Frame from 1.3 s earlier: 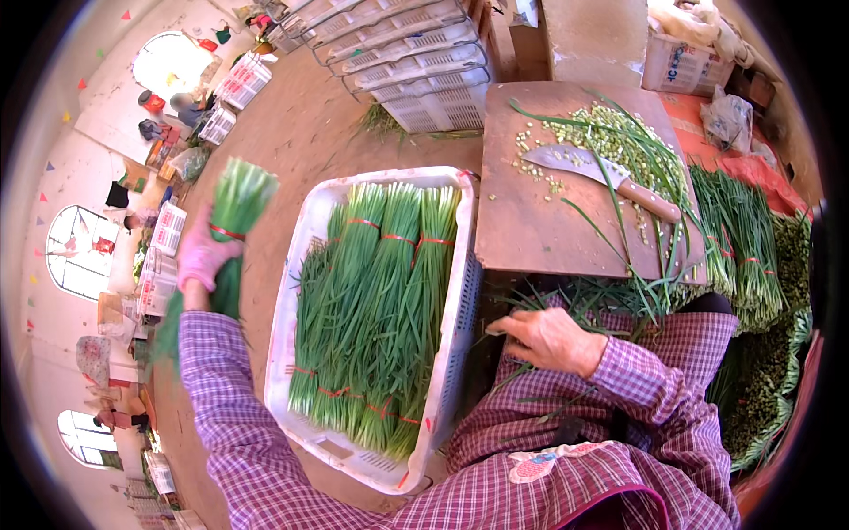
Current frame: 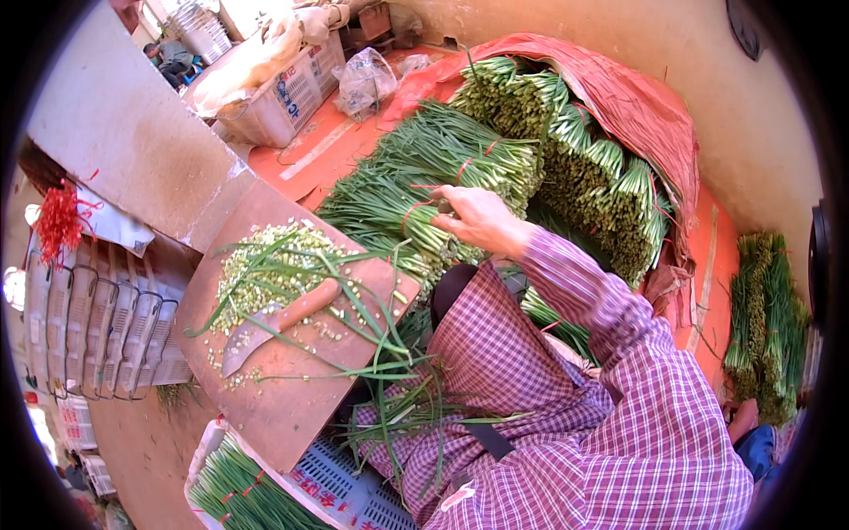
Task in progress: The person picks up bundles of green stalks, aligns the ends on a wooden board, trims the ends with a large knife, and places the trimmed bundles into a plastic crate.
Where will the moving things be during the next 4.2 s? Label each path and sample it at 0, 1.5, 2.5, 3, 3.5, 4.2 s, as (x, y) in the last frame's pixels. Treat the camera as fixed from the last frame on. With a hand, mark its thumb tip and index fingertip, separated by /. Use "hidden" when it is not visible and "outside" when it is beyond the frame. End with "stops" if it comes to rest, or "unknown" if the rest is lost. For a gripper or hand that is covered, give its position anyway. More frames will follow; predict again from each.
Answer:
large knife with wooden handle: (275, 323) (256, 330) (295, 331) (266, 290) (283, 331) (292, 353)
bundle of green stalks with long red tie: (391, 219) (267, 487) (286, 455) (289, 450) (294, 471) (291, 469)
left hand: (231, 515)/(214, 514) (279, 494)/(197, 433) (294, 422)/(218, 390) (299, 421)/(230, 399) (299, 440)/(238, 415) (299, 431)/(229, 398)
right hand: (431, 220)/(433, 197) (272, 363)/(262, 349) (318, 343)/(327, 326) (316, 329)/(304, 288) (331, 355)/(319, 325) (346, 379)/(333, 350)

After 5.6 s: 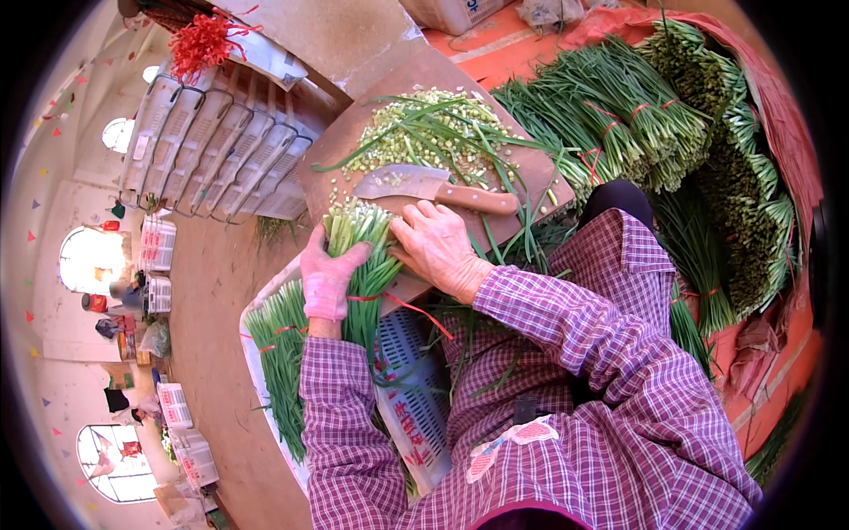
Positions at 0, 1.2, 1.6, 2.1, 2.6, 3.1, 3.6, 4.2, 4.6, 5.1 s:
large knife with wooden handle: (432, 188) (432, 188) (432, 188) (427, 182) (435, 227) (424, 251) (427, 250) (435, 245) stops
left hand: (367, 246)/(345, 220) (362, 248)/(340, 219) (385, 257)/(351, 224) (409, 270)/(343, 221) (411, 274)/(349, 224) (411, 267)/(355, 228) (410, 269)/(354, 228) stops
right hand: (396, 252)/(400, 233) (433, 119)/(435, 114) (561, 307)/(549, 296) (452, 200)/(457, 188) (471, 263)/(488, 246) (472, 294)/(485, 272) (463, 283)/(482, 278) (472, 288)/(487, 268) (473, 275)/(483, 255) (464, 272)/(473, 257)

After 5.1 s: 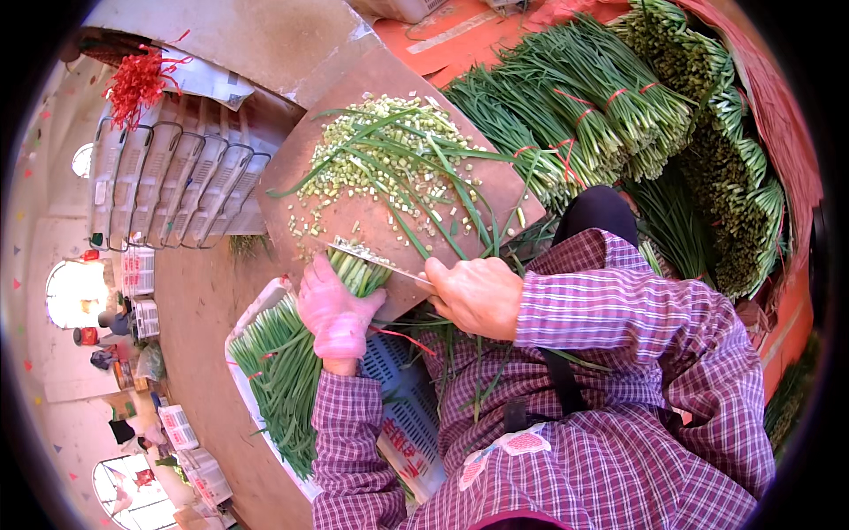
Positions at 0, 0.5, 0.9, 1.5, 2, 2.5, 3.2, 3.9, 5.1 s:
large knife with wooden handle: (395, 269) (391, 268) (380, 259) (377, 261) (365, 243) (336, 242) (386, 188) stops
bundle of green stalks with long red tie: (332, 329) (326, 330) (323, 326) (321, 325) (322, 322) (322, 326) (318, 357) (291, 346) (263, 342)
left hand: (379, 295)/(319, 255) (376, 291)/(317, 251) (373, 289)/(312, 246) (369, 290)/(307, 249) (369, 293)/(309, 250) (372, 292)/(310, 249) (422, 374)/(413, 373) (430, 377)/(407, 341) (259, 354)/(239, 328)
right hand: (434, 297)/(442, 280) (424, 299)/(433, 279) (412, 280)/(419, 268) (413, 282)/(418, 274) (384, 256)/(393, 244) (361, 243)/(369, 237) (338, 266)/(347, 248) (339, 328)/(267, 308) (334, 401)/(329, 292)

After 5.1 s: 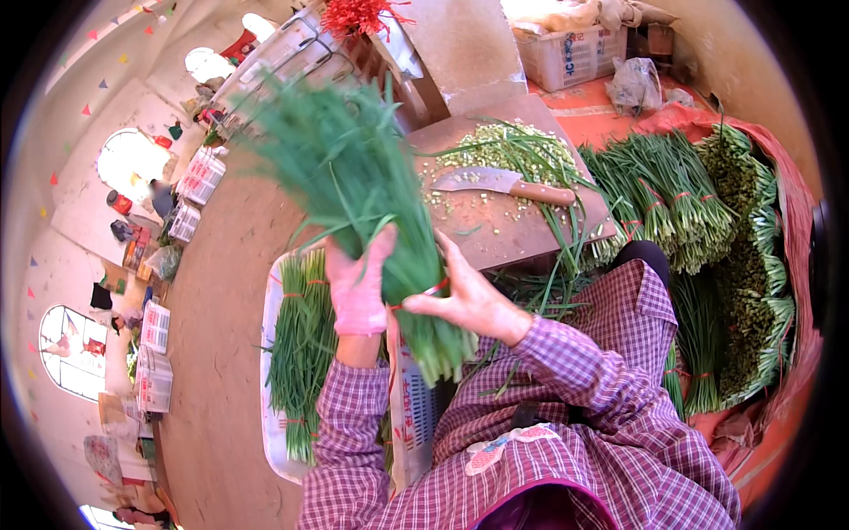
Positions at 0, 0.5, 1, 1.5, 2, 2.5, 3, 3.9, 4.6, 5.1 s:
bundle of green stalks with long red tie: (374, 232) (421, 238) (404, 234) (418, 245) (414, 211) (384, 270) (419, 324) (509, 329) (423, 294) (409, 292)
bundle of green stalks with red tie: hidden hidden hidden hidden hidden hidden (275, 331) (275, 331) (280, 318) (273, 311)
left hand: (376, 231)/(354, 216) (390, 296)/(407, 272) (397, 285)/(391, 254) (392, 266)/(391, 250) (418, 281)/(404, 252) (319, 288)/(348, 236) (427, 276)/(443, 224) (433, 435)/(446, 386) (305, 305)/(288, 304) (298, 308)/(286, 305)
right hand: (406, 308)/(438, 230) (455, 288)/(416, 277) (430, 265)/(444, 211) (451, 211)/(443, 201) (498, 174)/(476, 165) (471, 409)/(452, 384) (483, 322)/(399, 240) (556, 270)/(510, 283) (488, 235)/(444, 248) (467, 242)/(429, 248)

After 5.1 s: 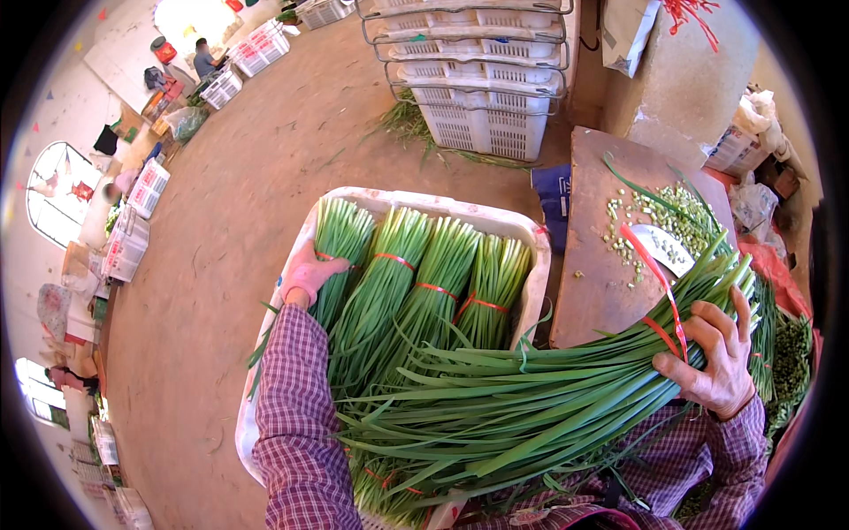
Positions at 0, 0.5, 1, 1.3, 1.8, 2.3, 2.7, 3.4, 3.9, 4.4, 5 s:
bundle of green stalks with long red tie: (577, 378) (601, 265) (143, 270) (296, 357) (328, 313) (354, 306) (363, 309) (351, 313) (345, 304) (343, 299) (360, 300)
bundle of green stalks with red tie: (322, 281) (315, 305) (334, 325) (334, 325) (334, 325) (334, 325) (334, 325) (316, 262) (323, 251) (308, 268) (293, 298)
bundle of green stalks with red tie: (374, 294) (381, 309) (387, 321) (395, 332) (397, 323) (393, 308) stops
single loose green leaf: hidden (468, 413) (488, 378) stops
left hand: (345, 266)/(325, 251) (407, 267)/(379, 262) (441, 273)/(404, 267) (441, 271)/(409, 257) (443, 277)/(394, 262) (368, 273)/(319, 250) (381, 279)/(342, 266) (331, 257)/(321, 241) (346, 250)/(322, 227) (327, 263)/(304, 244) (346, 246)/(329, 235)
right hand: (673, 359)/(654, 358) (733, 223)/(749, 176) (207, 235)/(107, 179) (325, 331)/(274, 325) (375, 271)/(325, 265) (387, 279)/(338, 262) (394, 284)/(354, 265) (388, 284)/(346, 267) (385, 278)/(346, 262) (380, 280)/(337, 259) (336, 238)/(335, 222)

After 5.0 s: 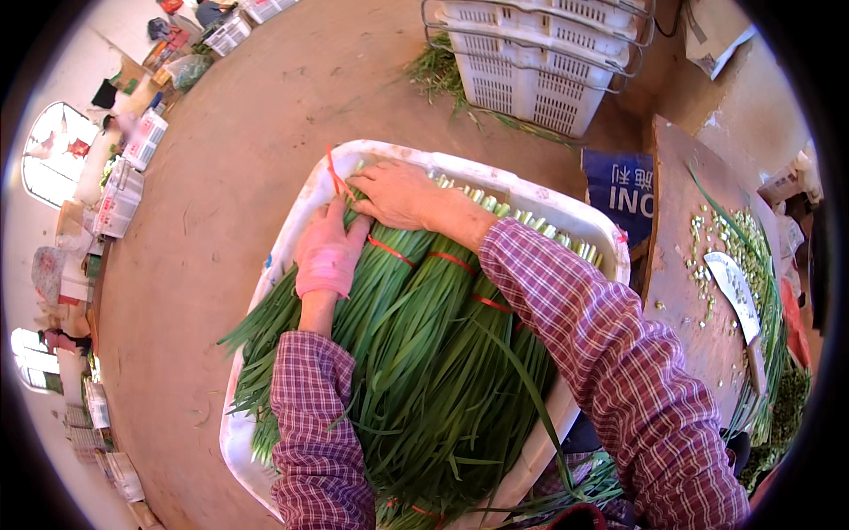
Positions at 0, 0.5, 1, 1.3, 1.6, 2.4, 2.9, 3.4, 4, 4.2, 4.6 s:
bundle of green stalks with long red tie: (375, 278) (355, 274) (366, 273) (352, 268) (352, 268) (352, 268) (352, 268) (352, 268) hidden hidden hidden
bundle of green stalks with red tie: (295, 285) (298, 264) (304, 276) (304, 276) (304, 276) (304, 276) (304, 276) (304, 276) hidden hidden hidden
single loose green leaf: (533, 391) (533, 391) (533, 391) (533, 391) (533, 391) (533, 391) (493, 515) (575, 460) hidden hidden hidden
left hand: (367, 215)/(345, 197) (351, 217)/(320, 194) (369, 268)/(329, 224) (410, 340)/(360, 281) (418, 338)/(382, 290) (309, 473)/(300, 462) (426, 323)/(407, 280) (386, 453)/(381, 421) (466, 436)/(436, 433) (480, 429)/(467, 401) (465, 459)/(451, 418)
right hand: (355, 204)/(354, 181) (384, 250)/(379, 203) (393, 249)/(388, 200) (446, 261)/(441, 207) (448, 262)/(437, 214) outside outside/(517, 526) (637, 512)/(632, 500) (699, 502)/(722, 476) (752, 422)/(760, 407) (681, 346)/(710, 331)

